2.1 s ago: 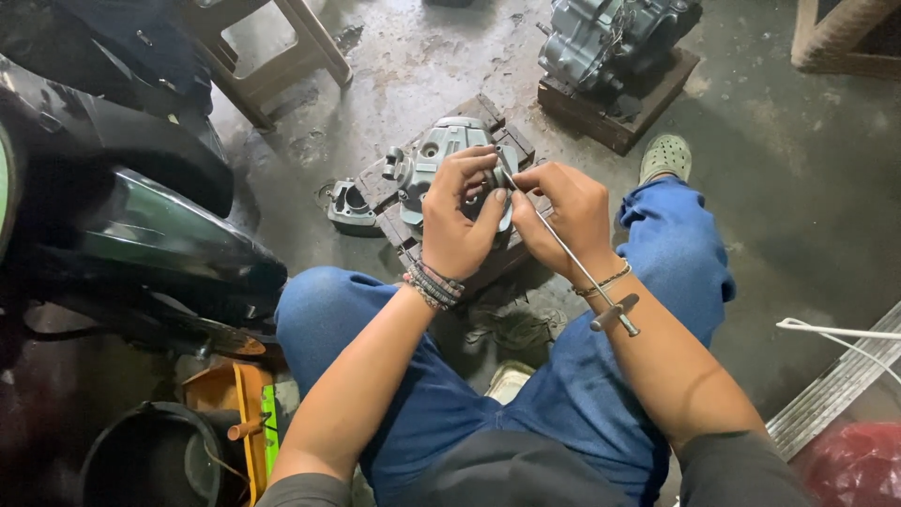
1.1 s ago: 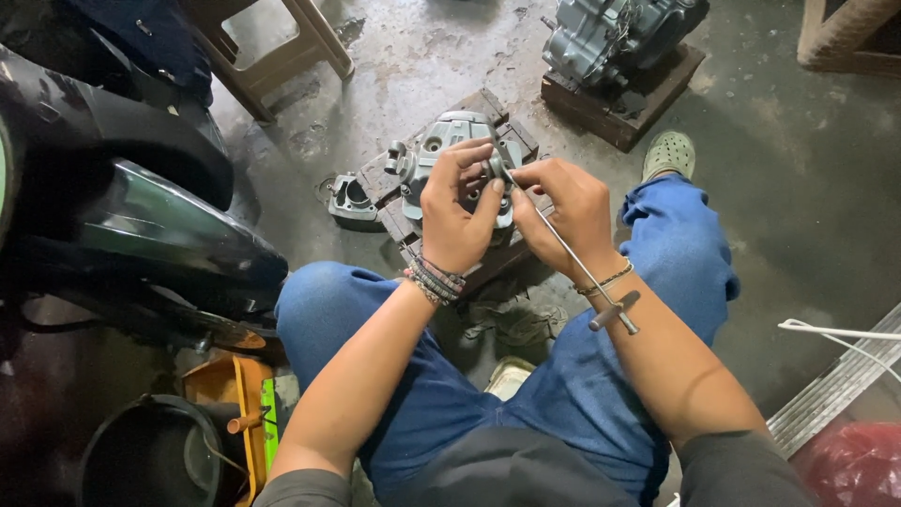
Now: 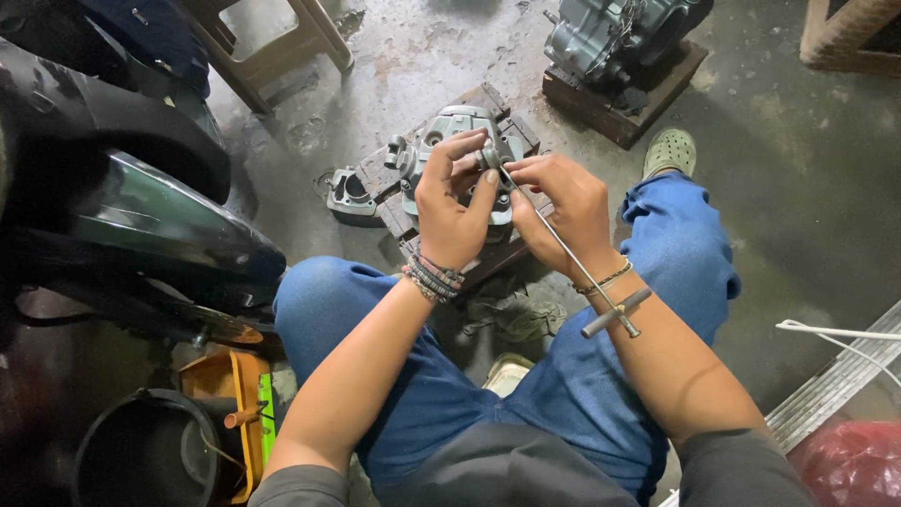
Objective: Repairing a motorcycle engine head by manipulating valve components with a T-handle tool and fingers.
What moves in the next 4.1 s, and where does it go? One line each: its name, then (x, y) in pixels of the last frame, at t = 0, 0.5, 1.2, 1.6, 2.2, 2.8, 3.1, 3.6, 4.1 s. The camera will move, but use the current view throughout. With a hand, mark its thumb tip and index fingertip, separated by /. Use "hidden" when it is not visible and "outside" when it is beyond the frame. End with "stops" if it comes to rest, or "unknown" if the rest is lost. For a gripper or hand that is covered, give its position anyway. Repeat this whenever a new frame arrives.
metal T-handle tool: (569, 252) (571, 250) (576, 241) (577, 248) (575, 246) (573, 249) (573, 245) (577, 242) (583, 233)
left hand: (490, 169)/(482, 137) (500, 180)/(486, 135) (506, 178)/(490, 136) (507, 173)/(484, 133) (507, 179)/(488, 137) (496, 164)/(470, 122) (504, 167)/(483, 126) (505, 172)/(487, 129) (506, 177)/(495, 138)
right hand: (514, 187)/(508, 179) (519, 184)/(514, 171) (523, 178)/(518, 167) (520, 180)/(515, 170) (516, 177)/(507, 163) (510, 182)/(500, 169) (511, 173)/(503, 160) (514, 175)/(507, 161) (519, 176)/(514, 163)

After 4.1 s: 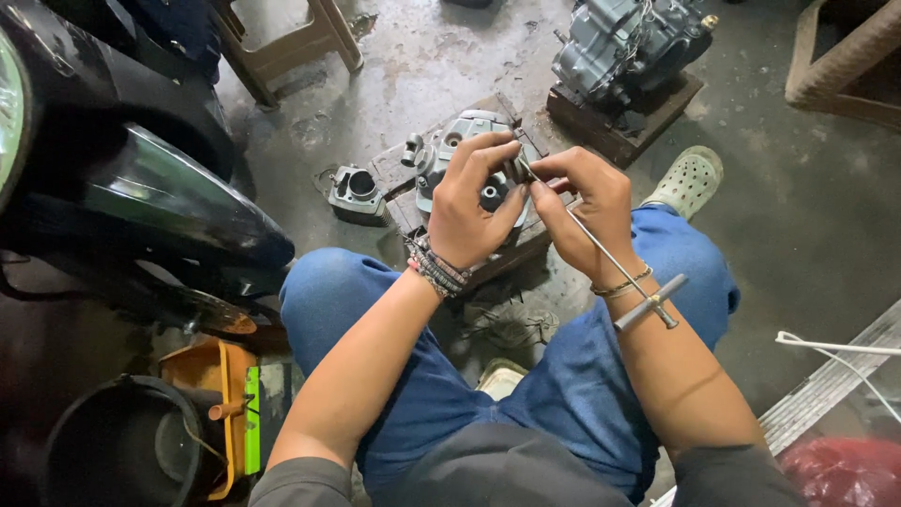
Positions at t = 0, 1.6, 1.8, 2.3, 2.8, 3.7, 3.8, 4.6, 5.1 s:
round metal valve cap: (515, 168) (494, 165) (493, 148) (504, 158) (515, 169) (513, 164) stops
left hand: (522, 181)/(516, 142) (508, 183)/(493, 143) (503, 165)/(483, 127) (518, 173)/(496, 130) (524, 179)/(512, 136) (522, 180)/(505, 130) (525, 181)/(508, 132) (523, 179)/(507, 132) (514, 180)/(502, 137)
right hand: (535, 181)/(530, 168) (357, 335)/(353, 336) (516, 176)/(513, 162) (533, 181)/(526, 174) stops

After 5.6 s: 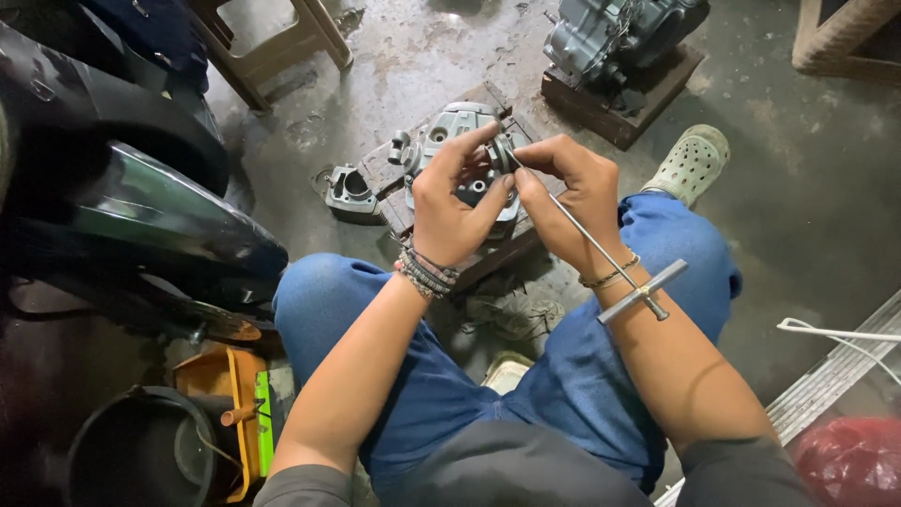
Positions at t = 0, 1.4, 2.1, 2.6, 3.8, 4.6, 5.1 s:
metal T-handle tool: (583, 231) (585, 216) (588, 266) (537, 268) (541, 231) (545, 220) (538, 222)
round metal valve cap: (501, 155) (463, 134) (447, 137) (504, 167) (522, 171) stops
left hand: (510, 174)/(491, 124) (475, 160)/(446, 113) (430, 131)/(429, 121) (494, 159)/(480, 157) (469, 154)/(464, 138) (489, 175)/(486, 149) (490, 175)/(487, 149)
right hand: (524, 168)/(516, 155) (544, 171)/(538, 147) (570, 177)/(548, 136) (508, 191)/(515, 137) (520, 176)/(529, 156) (524, 174)/(535, 157) (523, 175)/(538, 169)

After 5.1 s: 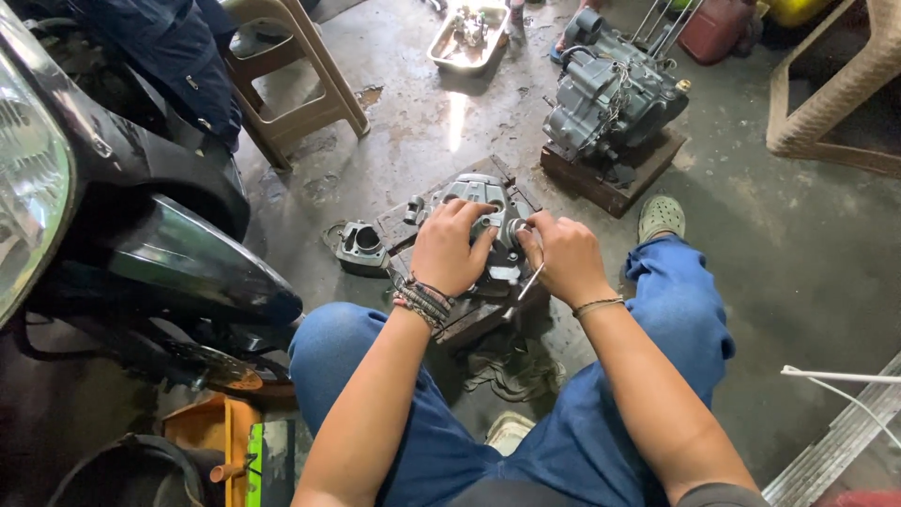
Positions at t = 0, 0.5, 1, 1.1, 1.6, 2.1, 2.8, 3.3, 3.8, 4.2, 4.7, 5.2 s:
metal T-handle tool: (535, 276) (526, 263) (536, 265) (529, 269) (538, 256) (525, 258) (533, 255) (532, 256) (533, 252) (559, 190) (530, 160) (563, 183)
round metal valve cap: (518, 231) (517, 228) (517, 228) (516, 230) (513, 230) (514, 232) (513, 228) (517, 230) (514, 231) (489, 220) stops
left hand: (493, 233)/(490, 210) (493, 233)/(492, 209) (493, 235)/(492, 212) (494, 236)/(493, 213) (494, 238)/(493, 214) (496, 239)/(495, 216) (487, 227)/(491, 205) (428, 224)/(431, 206) (425, 244)/(424, 217) (423, 223)/(414, 209) (431, 216)/(419, 198) (418, 197)/(419, 181)
right hand: (521, 233)/(534, 228) (520, 229)/(539, 232) (523, 224)/(536, 223) (519, 228)/(532, 224) (521, 224)/(541, 232) (517, 226)/(541, 234) (521, 221)/(541, 228) (522, 219)/(543, 228) (523, 221)/(541, 227) (538, 183)/(552, 214) (500, 150)/(494, 179) (508, 162)/(495, 186)

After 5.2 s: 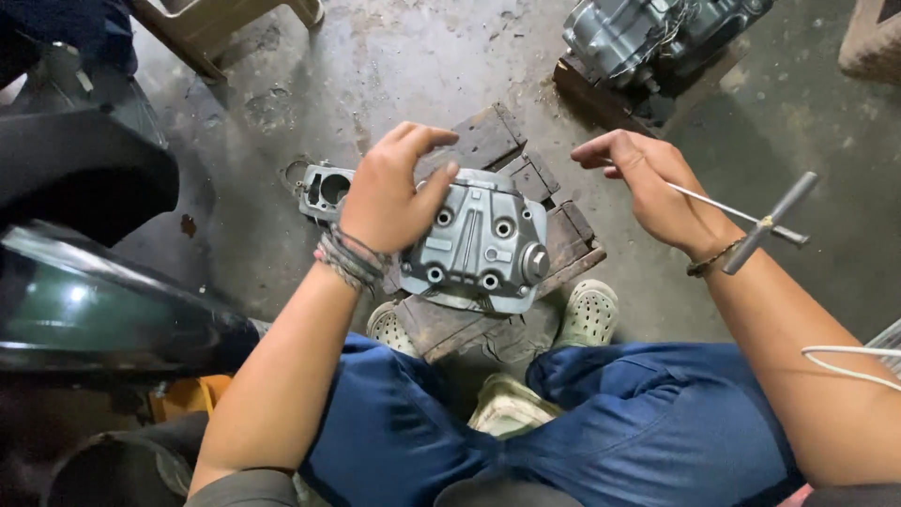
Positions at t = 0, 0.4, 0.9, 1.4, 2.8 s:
metal T-handle tool: (693, 196) (664, 172) (681, 181) (701, 154) (599, 117)
left hand: (452, 171)/(457, 141) (552, 272)/(547, 222) (556, 268)/(558, 236) (569, 292)/(570, 253) (472, 197)/(471, 156)
right hand: (614, 131)/(573, 155) (578, 121)/(553, 142) (593, 134)/(570, 144) (606, 134)/(594, 160) (570, 123)/(566, 138)

